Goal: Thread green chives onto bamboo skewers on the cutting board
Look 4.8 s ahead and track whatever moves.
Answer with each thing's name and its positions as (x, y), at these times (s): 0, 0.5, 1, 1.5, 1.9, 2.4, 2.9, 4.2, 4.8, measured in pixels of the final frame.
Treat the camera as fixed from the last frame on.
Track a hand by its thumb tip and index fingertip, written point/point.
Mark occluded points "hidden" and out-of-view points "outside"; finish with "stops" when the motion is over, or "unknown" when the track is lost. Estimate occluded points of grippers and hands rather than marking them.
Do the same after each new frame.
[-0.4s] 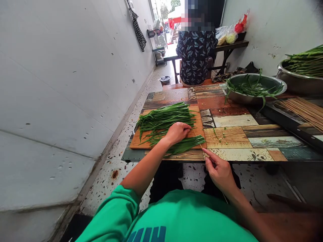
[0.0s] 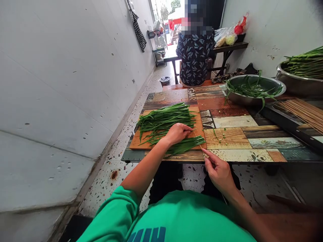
left hand: (189, 132)/(192, 131) (186, 130)/(187, 130) (189, 130)/(190, 131) (190, 130)/(191, 131) (190, 130)/(191, 131) (192, 133)/(193, 134) (189, 129)/(186, 131) (190, 130)/(190, 132) (186, 126)/(185, 127)

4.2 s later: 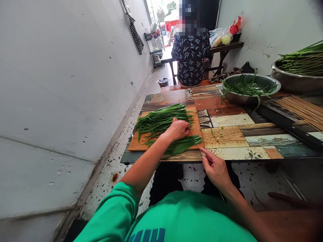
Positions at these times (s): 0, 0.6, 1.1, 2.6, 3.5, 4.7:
left hand: (187, 130)/(188, 132) (183, 126)/(183, 127) (184, 126)/(182, 126) (182, 123)/(183, 125) (187, 127)/(188, 129) (187, 127)/(188, 129)

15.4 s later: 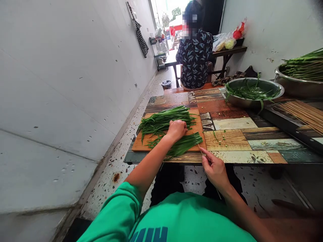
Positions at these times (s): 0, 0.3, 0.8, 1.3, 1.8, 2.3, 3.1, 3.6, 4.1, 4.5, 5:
left hand: (186, 129)/(186, 130) (186, 129)/(187, 131) (189, 129)/(190, 131) (188, 131)/(191, 132) (183, 127)/(183, 128) (188, 126)/(189, 128) (188, 128)/(190, 129) (188, 127)/(190, 128) (189, 129)/(192, 130) stops

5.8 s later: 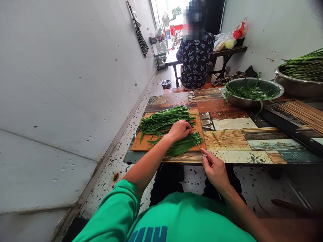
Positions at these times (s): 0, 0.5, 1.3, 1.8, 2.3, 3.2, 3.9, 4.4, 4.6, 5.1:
left hand: (189, 130)/(191, 131) (189, 129)/(192, 130) (188, 129)/(188, 129) (188, 129)/(189, 130) (190, 130)/(191, 130) (186, 127)/(186, 125) (186, 127)/(188, 128) stops

